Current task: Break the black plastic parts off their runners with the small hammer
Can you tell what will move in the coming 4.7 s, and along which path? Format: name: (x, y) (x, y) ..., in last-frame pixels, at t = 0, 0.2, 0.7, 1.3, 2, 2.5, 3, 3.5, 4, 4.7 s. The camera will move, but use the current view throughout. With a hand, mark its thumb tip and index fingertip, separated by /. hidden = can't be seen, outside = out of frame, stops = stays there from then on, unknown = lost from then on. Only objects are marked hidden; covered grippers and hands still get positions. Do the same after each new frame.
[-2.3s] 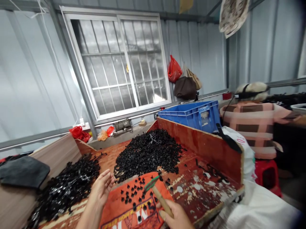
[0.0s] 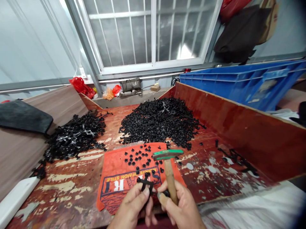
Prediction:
small green-headed hammer with wooden handle: (170, 178) (172, 180) (162, 192) (165, 182) (165, 183) (164, 176) (162, 177) (161, 177) (157, 174) (156, 173)
branched black plastic runner: (147, 185) (145, 192) (149, 210) (130, 175) (132, 179) (130, 176) stops
left hand: (150, 187)/(154, 194) (141, 191)/(152, 185) (151, 213)/(153, 194) (134, 169)/(129, 179) (136, 170)/(132, 183) (134, 167)/(130, 177) (135, 168)/(128, 179) (135, 169)/(129, 180) (136, 169)/(132, 180) (135, 169)/(131, 180)
right hand: (155, 192)/(160, 194) (161, 193)/(161, 194) (157, 205)/(157, 205) (166, 193)/(159, 185) (166, 195)/(160, 187) (169, 184)/(159, 169) (167, 185)/(157, 172) (167, 183)/(156, 168) (163, 181)/(153, 165) (164, 181)/(153, 164)

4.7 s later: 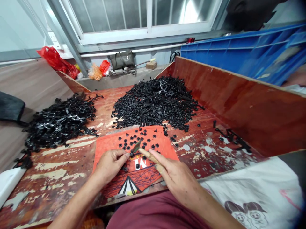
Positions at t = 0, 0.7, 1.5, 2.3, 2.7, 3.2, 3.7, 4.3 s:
small green-headed hammer with wooden handle: (152, 158) (149, 158) (148, 159) (139, 152) (128, 160) (160, 161) (160, 165) (153, 162)
branched black plastic runner: (127, 162) (126, 163) (126, 165) (109, 175) (88, 198) (117, 173) (122, 171) (125, 169)
left hand: (130, 154)/(126, 165) (128, 155)/(126, 165) (129, 156)/(122, 166) (119, 158)/(116, 171) (97, 177)/(96, 193) (122, 160)/(119, 172) (125, 160)/(117, 171) (126, 159)/(120, 171)
right hand: (160, 165)/(149, 149) (157, 166)/(145, 150) (157, 166)/(146, 149) (143, 156)/(142, 158) (134, 159)/(132, 161) (164, 167)/(154, 154) (164, 170)/(152, 155) (162, 169)/(149, 153)

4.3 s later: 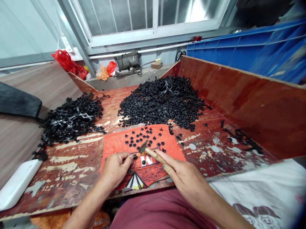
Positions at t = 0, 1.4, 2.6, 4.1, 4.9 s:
small green-headed hammer with wooden handle: (159, 158) (151, 159) (160, 157) (140, 145) (161, 144)
branched black plastic runner: (131, 165) (130, 165) (118, 139) (118, 140) (117, 132)
left hand: (132, 155)/(127, 166) (131, 156)/(127, 167) (124, 135)/(119, 140) (126, 138)/(121, 140) (123, 130)/(118, 128)
right hand: (168, 165)/(155, 150) (161, 164)/(149, 149) (169, 163)/(158, 149) (145, 146)/(136, 135) (168, 148)/(158, 136)

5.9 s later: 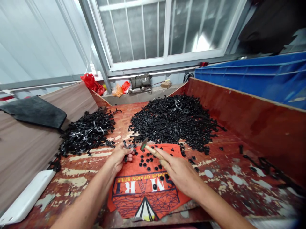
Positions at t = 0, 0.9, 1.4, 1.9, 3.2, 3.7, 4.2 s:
small green-headed hammer with wooden handle: (158, 155) (148, 155) (150, 148) (149, 152) (176, 176) (173, 179) hidden
branched black plastic runner: (128, 149) (127, 149) (127, 150) (127, 151) (128, 156) (132, 161) (132, 160)
left hand: (135, 149)/(128, 147) (133, 150)/(132, 149) (133, 150)/(133, 151) (132, 147)/(133, 150) (131, 154)/(129, 160) (137, 159)/(136, 165) (138, 160)/(137, 165)
right hand: (164, 160)/(153, 146) (153, 159)/(143, 148) (154, 156)/(146, 144) (153, 155)/(147, 144) (182, 180)/(170, 164) (180, 186)/(167, 169) unknown

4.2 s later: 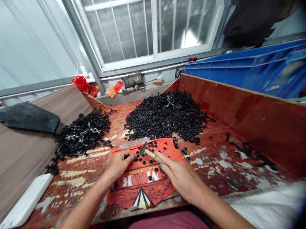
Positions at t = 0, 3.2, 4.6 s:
small green-headed hammer with wooden handle: hidden (174, 173) (163, 180)
branched black plastic runner: hidden (137, 133) (153, 186)
left hand: (134, 156)/(133, 161) (141, 135)/(139, 131) (156, 181)/(152, 173)

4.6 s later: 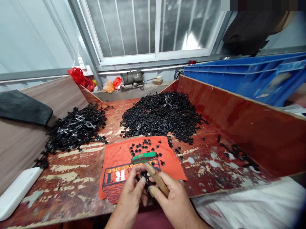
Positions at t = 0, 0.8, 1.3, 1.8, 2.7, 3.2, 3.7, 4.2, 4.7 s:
small green-headed hammer with wooden handle: (155, 176) (171, 188) (169, 188) (167, 185) (163, 166) (147, 151) (146, 155) (155, 142) (157, 151)
branched black plastic runner: (145, 182) (133, 179) (123, 165) (123, 155) (124, 155) (124, 154) (126, 156) (125, 155) (122, 142)
left hand: (149, 178)/(145, 170) (138, 170)/(136, 171) (126, 162)/(128, 167) (128, 152)/(124, 160) (130, 152)/(124, 161) (131, 152)/(125, 161) (130, 153)/(124, 161) (128, 147)/(127, 155) (128, 141)/(124, 142)
right hand: (154, 188)/(149, 184) (177, 198)/(170, 196) (177, 198)/(168, 191) (176, 196)/(168, 193) (171, 173)/(159, 159) (155, 158)/(144, 145) (152, 159)/(140, 147) (160, 150)/(153, 134) (163, 157)/(154, 144)

